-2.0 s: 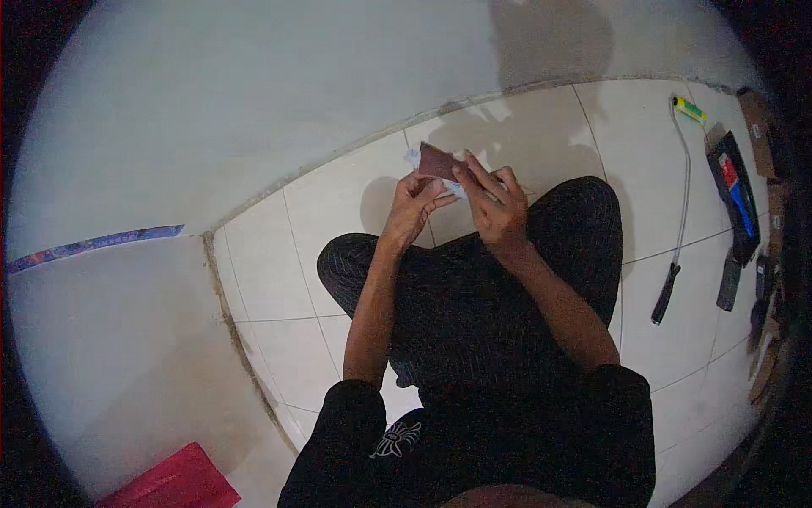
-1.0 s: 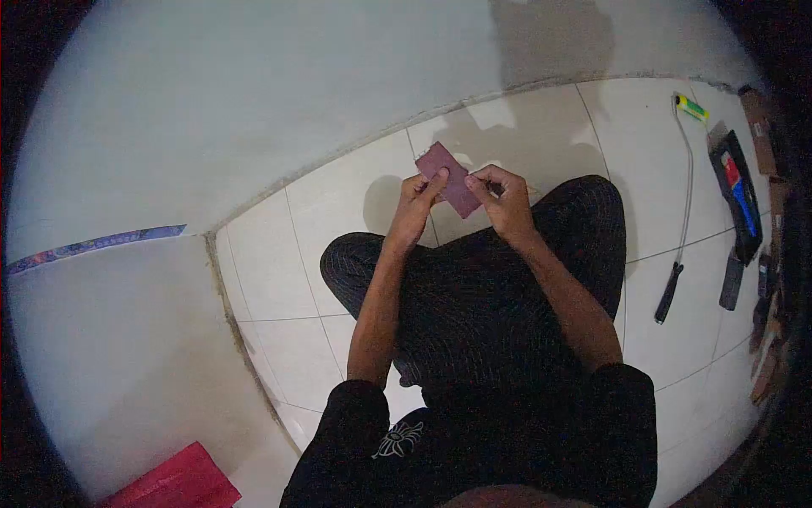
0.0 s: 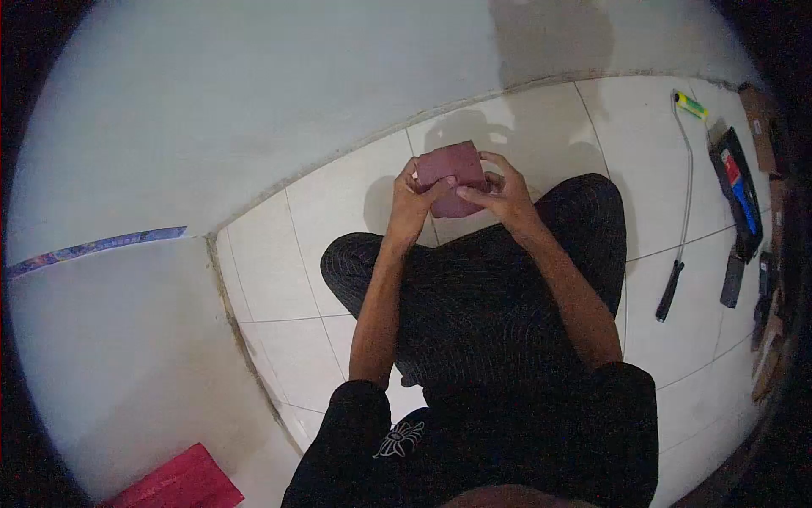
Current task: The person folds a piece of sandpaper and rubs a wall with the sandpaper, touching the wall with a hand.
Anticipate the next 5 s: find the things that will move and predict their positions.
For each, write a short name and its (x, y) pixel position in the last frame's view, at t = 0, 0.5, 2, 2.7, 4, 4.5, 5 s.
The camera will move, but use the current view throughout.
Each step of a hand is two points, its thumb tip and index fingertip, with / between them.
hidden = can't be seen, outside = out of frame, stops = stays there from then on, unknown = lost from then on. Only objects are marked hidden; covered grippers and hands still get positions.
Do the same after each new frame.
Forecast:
maroon sandpaper with printed white backing: (452, 178) (460, 172) (466, 186) (468, 193) (462, 192) (462, 192) (466, 180)
left hand: (454, 174)/(444, 155) (448, 170)/(447, 158) (459, 178)/(464, 168) (465, 183)/(467, 175) (458, 176)/(458, 179) (460, 178)/(460, 175) (461, 171)/(457, 160)
right hand: (463, 184)/(474, 163) (477, 180)/(488, 160) (474, 169)/(472, 154) (469, 174)/(470, 165) (475, 168)/(467, 161) (475, 168)/(467, 162) (484, 160)/(471, 157)

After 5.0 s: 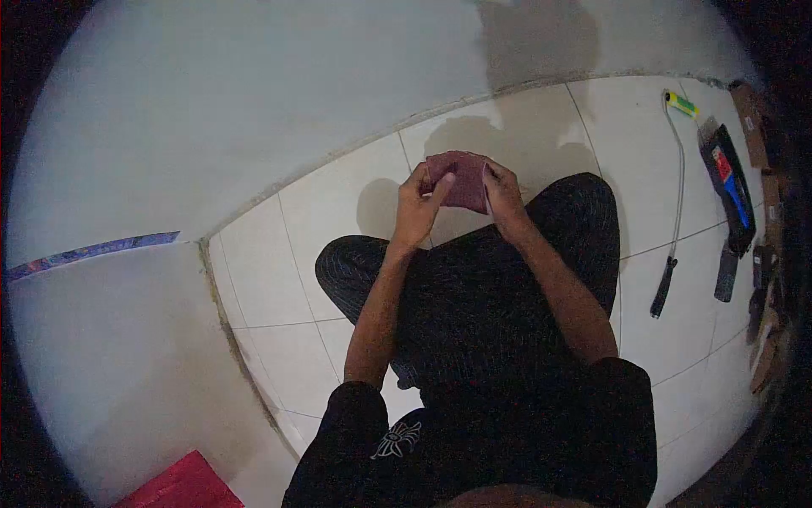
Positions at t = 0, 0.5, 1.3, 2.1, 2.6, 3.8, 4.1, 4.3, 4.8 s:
maroon sandpaper with printed white backing: (458, 180) (442, 169) (450, 165) (435, 159) (433, 157) (462, 174) (463, 172) (467, 174) (467, 166)
left hand: (453, 172)/(448, 160) (427, 164)/(425, 153) (448, 179)/(433, 148) (437, 172)/(423, 145) (434, 168)/(417, 144) (452, 185)/(443, 148) (450, 182)/(435, 141) (451, 187)/(439, 146) (454, 212)/(421, 136)

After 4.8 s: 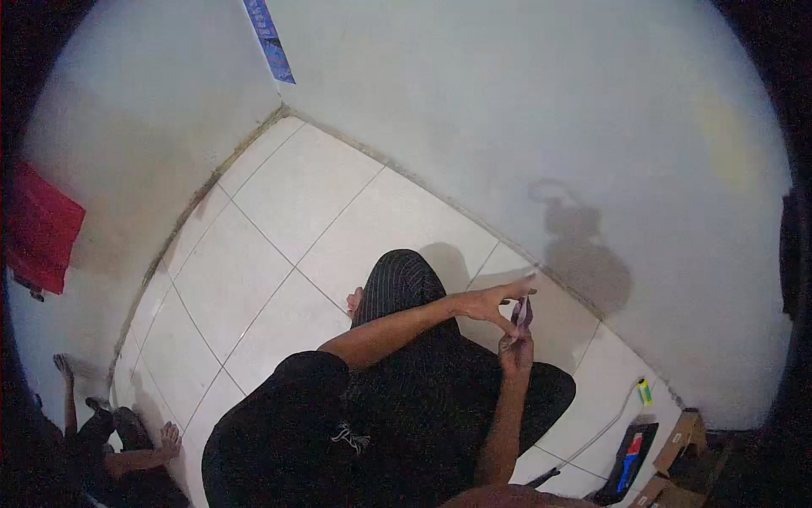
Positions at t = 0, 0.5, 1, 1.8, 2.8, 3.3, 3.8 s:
maroon sandpaper with printed white backing: (521, 315) (515, 315) (514, 317) (748, 301) (767, 224) (735, 184) hidden
left hand: (513, 336)/(534, 277) (505, 344)/(527, 280) (514, 336)/(536, 303) (540, 303)/(544, 289) (543, 308)/(548, 300) stops
right hand: (522, 321)/(519, 307) (502, 326)/(506, 307) (511, 315)/(512, 307) (741, 296)/(752, 295) (750, 227)/(777, 209) (742, 203)/(749, 167) unknown

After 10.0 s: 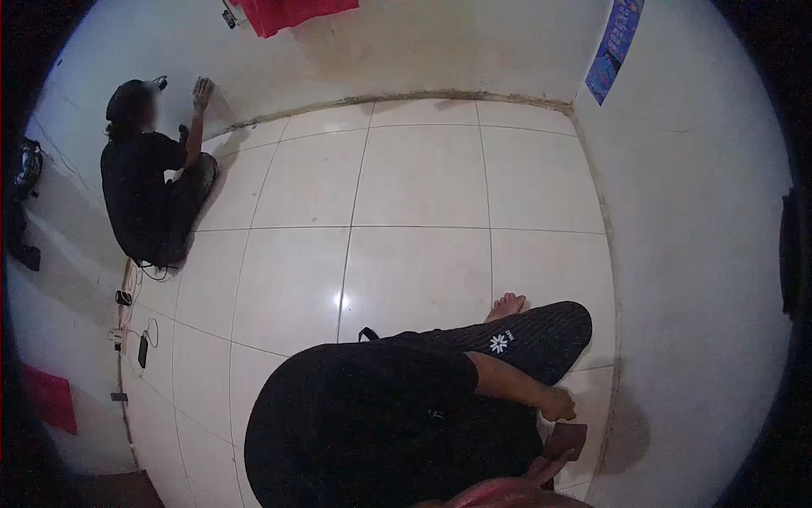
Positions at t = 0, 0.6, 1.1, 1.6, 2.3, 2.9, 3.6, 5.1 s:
maroon sandpaper with printed white backing: hidden (572, 444) outside hidden (692, 420) (697, 428) (693, 428) (712, 432)

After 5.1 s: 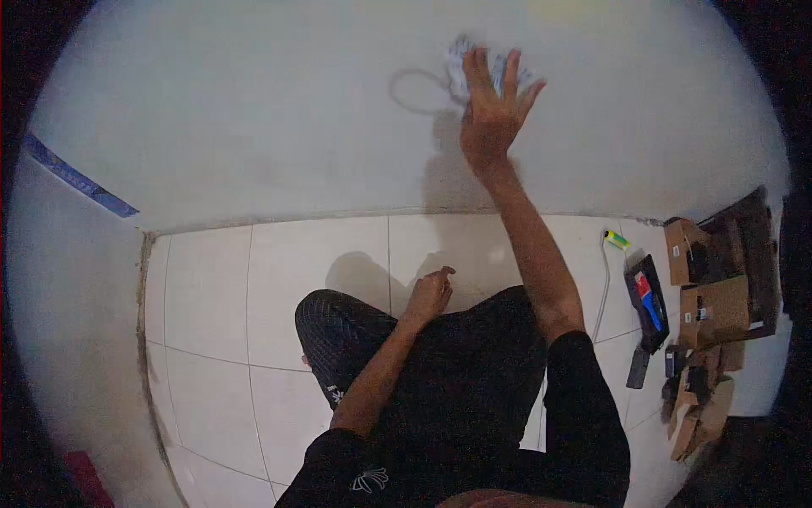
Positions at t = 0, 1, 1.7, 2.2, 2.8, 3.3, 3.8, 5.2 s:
maroon sandpaper with printed white backing: (486, 72) (481, 63) (482, 101) (491, 78) (487, 52) (492, 61) (483, 72) (491, 39)
right hand: (469, 80)/(463, 45) (467, 82)/(459, 45) (471, 108)/(466, 74) (480, 89)/(471, 53) (478, 78)/(465, 42) (480, 80)/(468, 46) (480, 93)/(466, 56) (472, 63)/(466, 26)

